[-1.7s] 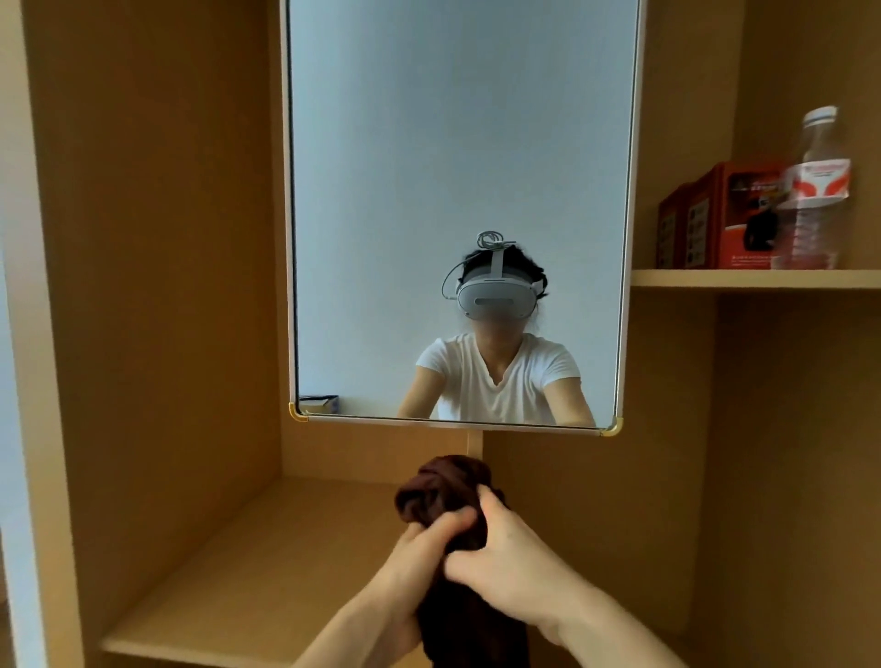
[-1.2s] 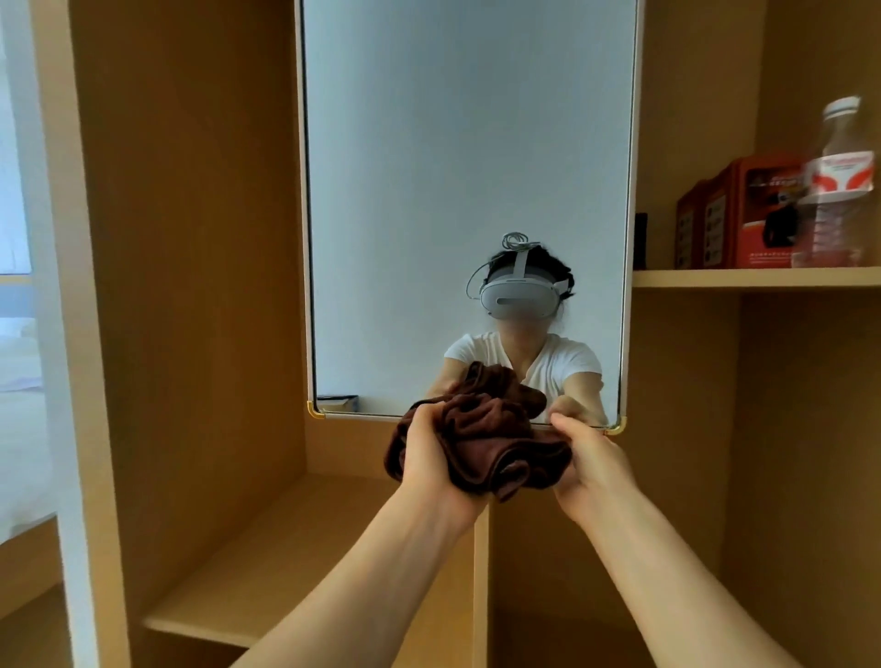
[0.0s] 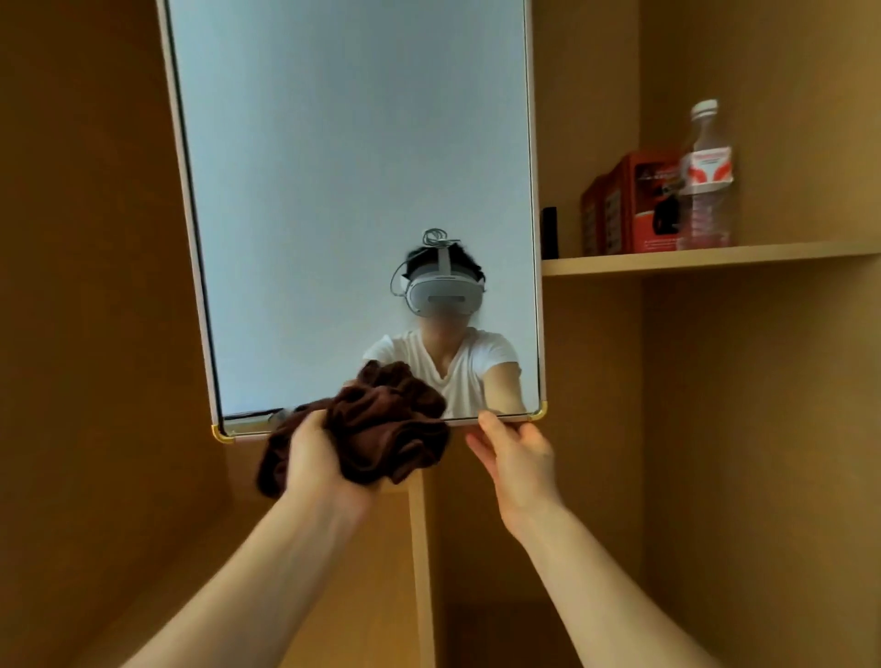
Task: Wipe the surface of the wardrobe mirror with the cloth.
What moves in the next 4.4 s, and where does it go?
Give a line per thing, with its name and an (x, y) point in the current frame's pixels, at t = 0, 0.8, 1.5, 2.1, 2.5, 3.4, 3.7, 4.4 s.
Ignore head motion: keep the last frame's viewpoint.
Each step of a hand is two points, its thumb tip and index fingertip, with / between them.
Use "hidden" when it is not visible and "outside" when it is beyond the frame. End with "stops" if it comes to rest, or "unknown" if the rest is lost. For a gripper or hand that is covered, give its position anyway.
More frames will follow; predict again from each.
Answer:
dark brown cloth: (365, 438) (201, 437) (202, 361) (205, 357) (143, 285) (175, 80) (189, 143) (176, 68)
left hand: (354, 399)/(383, 381) (214, 416)/(203, 399) (217, 315)/(201, 310) (217, 309)/(201, 306) (124, 186)/(207, 235) (186, 26)/(192, 64) (203, 103)/(201, 138) (193, 18)/(186, 64)
right hand: (481, 416)/(484, 411) (484, 416)/(485, 405) (480, 418)/(488, 409) (327, 422)/(303, 388) (129, 278)/(106, 243) outside outside outside

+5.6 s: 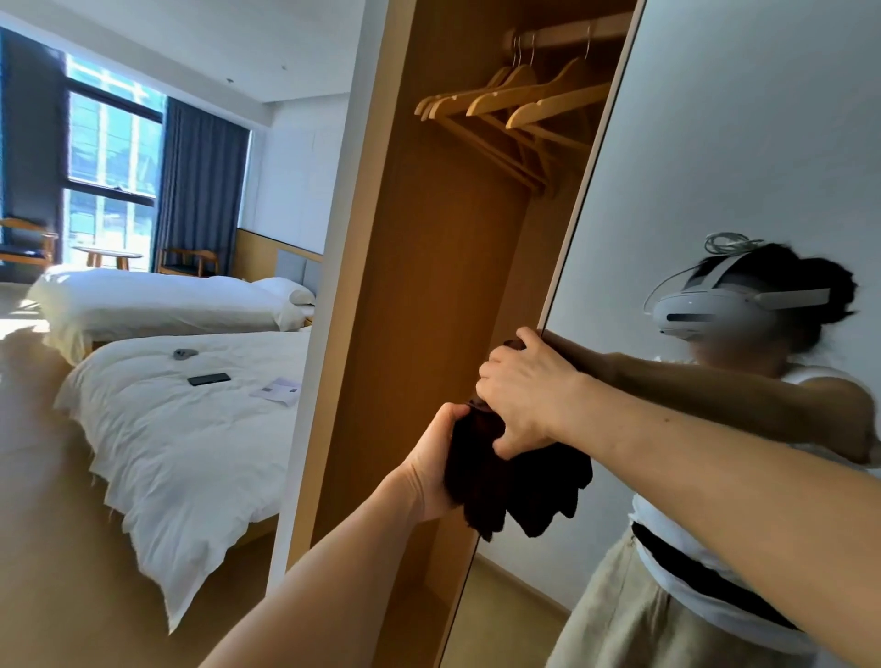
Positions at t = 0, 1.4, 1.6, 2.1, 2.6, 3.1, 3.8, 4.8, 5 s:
dark brown cloth: (502, 455) (544, 325) (587, 187) (608, 168) (592, 173) (590, 95) outside outside outside
left hand: (480, 406)/(509, 440) (514, 405)/(525, 398) (525, 370)/(535, 382) (538, 290)/(556, 305) (553, 196)/(573, 212) (575, 164)/(583, 203) (583, 151)/(581, 191) (589, 152)/(585, 186) (604, 93)/(612, 117)
right hand: (488, 443)/(488, 397) (514, 292)/(523, 281) (561, 156)/(565, 136) (580, 132)/(572, 121) (534, 165)/(563, 136) (531, 68)/(577, 33) outside outside outside

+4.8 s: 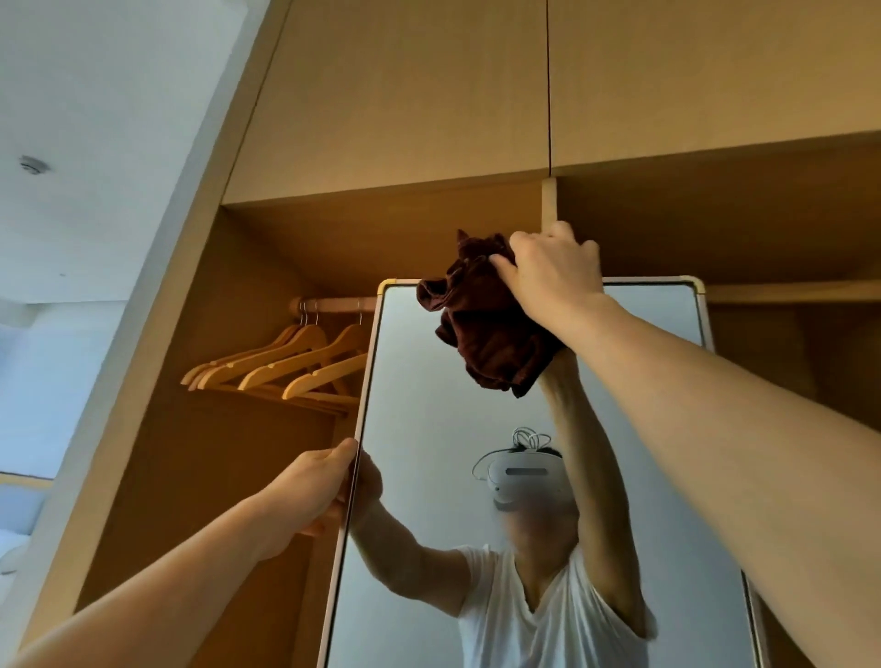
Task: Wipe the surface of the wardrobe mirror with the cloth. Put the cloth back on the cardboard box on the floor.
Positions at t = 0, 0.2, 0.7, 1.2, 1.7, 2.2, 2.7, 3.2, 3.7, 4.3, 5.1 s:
dark brown cloth: (493, 311) (514, 315) (592, 310) (641, 311) (721, 373) (733, 428) outside outside outside hidden hidden
left hand: (352, 437)/(358, 460) (355, 392)/(367, 409) (610, 329)/(557, 234) (616, 321)/(601, 264) (678, 361)/(698, 308) (699, 417)/(710, 359) (737, 658)/(752, 568) outside outside unknown
right hand: (490, 249)/(513, 261) (514, 252)/(535, 263) (584, 238)/(602, 252) (642, 244)/(657, 253) (746, 335)/(740, 347) (766, 383)/(755, 394) (809, 627)/(805, 630) outside outside unknown

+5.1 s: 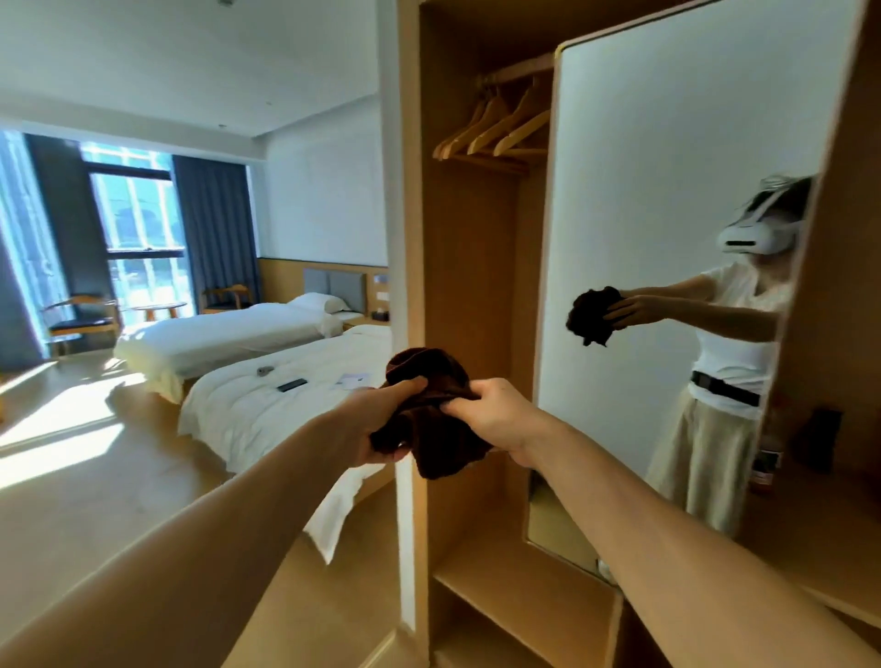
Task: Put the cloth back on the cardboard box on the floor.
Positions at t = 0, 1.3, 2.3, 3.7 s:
dark brown cloth: (432, 410) outside outside outside
left hand: (428, 381)/(422, 408) outside outside outside
right hand: (438, 399)/(434, 403) outside outside outside

